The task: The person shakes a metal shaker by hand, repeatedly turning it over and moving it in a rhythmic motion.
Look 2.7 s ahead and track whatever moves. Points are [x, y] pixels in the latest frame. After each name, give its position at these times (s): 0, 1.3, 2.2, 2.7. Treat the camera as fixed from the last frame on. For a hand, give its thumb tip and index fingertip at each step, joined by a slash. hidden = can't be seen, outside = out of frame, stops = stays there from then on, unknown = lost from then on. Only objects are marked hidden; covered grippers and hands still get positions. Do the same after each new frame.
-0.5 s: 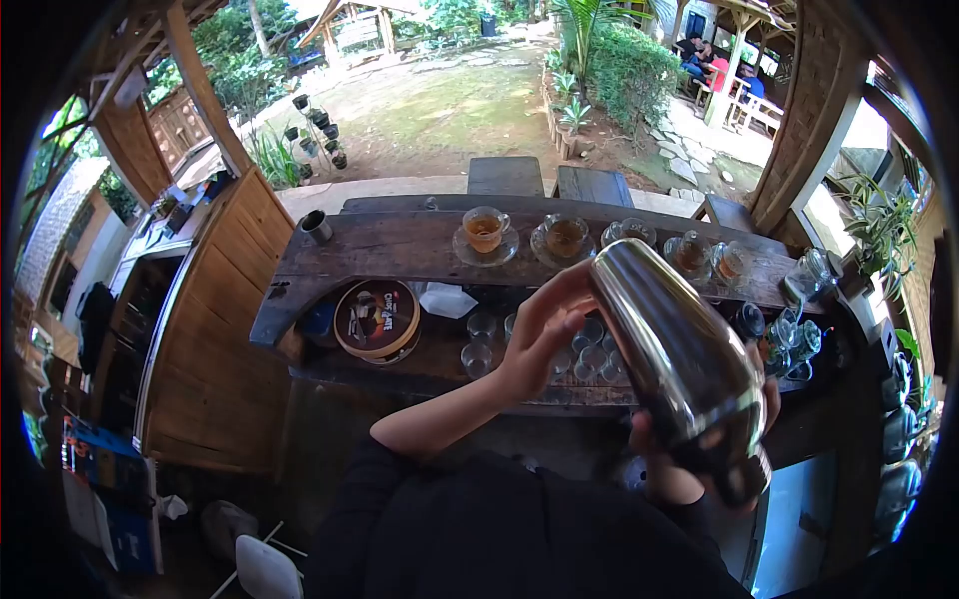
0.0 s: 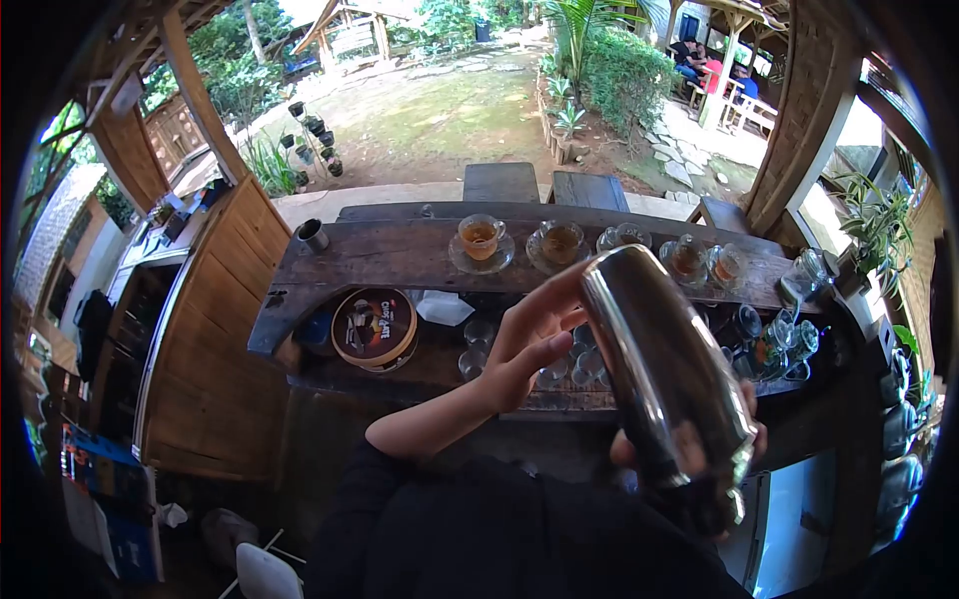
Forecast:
stainless steel cocktail shaker: [668, 382] [689, 334] [711, 366] [708, 382]
left hand: [562, 318]/[595, 264] [553, 287]/[593, 256] [561, 308]/[605, 266] [557, 317]/[605, 269]
right hand: [593, 386]/[690, 332] [634, 380]/[683, 330] [652, 412]/[722, 325] [629, 438]/[687, 362]

